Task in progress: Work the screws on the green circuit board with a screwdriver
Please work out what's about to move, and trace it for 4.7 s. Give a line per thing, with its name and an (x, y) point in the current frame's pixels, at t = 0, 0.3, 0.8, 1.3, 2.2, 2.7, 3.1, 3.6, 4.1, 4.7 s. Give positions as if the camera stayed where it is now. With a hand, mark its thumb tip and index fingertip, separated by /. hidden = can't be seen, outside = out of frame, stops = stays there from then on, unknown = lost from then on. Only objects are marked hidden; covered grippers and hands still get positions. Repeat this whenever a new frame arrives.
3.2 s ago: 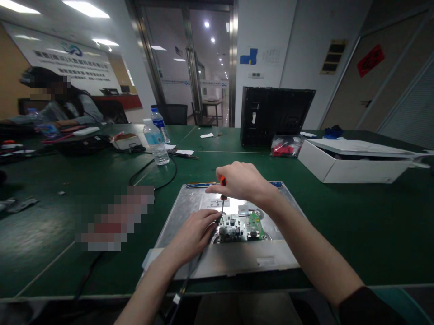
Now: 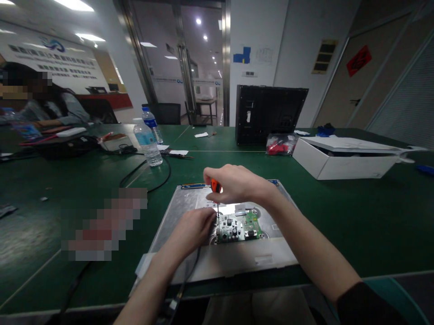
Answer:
right hand: (209, 197)/(209, 186) (210, 189)/(218, 187) (207, 187)/(222, 190) (205, 186)/(222, 191) (211, 194)/(217, 183) (219, 190)/(213, 178) (204, 186)/(221, 187) (205, 189)/(218, 185) (209, 191)/(216, 184) (207, 190)/(215, 182)

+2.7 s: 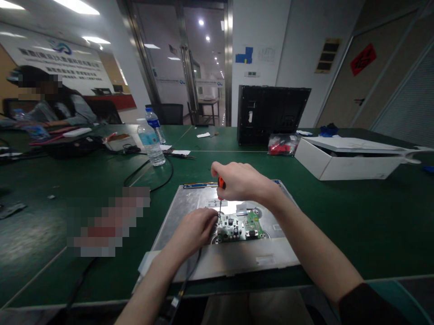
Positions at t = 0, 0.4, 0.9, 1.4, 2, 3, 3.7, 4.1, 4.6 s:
right hand: (221, 190)/(215, 177) (206, 185)/(222, 187) (206, 188)/(219, 185) (210, 190)/(217, 183) (208, 190)/(216, 182) (209, 190)/(218, 187) (218, 187)/(216, 183) stops

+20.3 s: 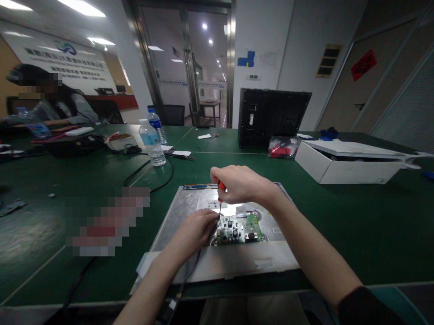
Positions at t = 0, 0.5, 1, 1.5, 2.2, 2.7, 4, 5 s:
right hand: (222, 192)/(216, 185) (221, 194)/(217, 185) (211, 190)/(219, 186) (218, 189)/(215, 184) (207, 182)/(223, 187) (208, 186)/(223, 188) (220, 185)/(220, 183) (208, 187)/(224, 190)

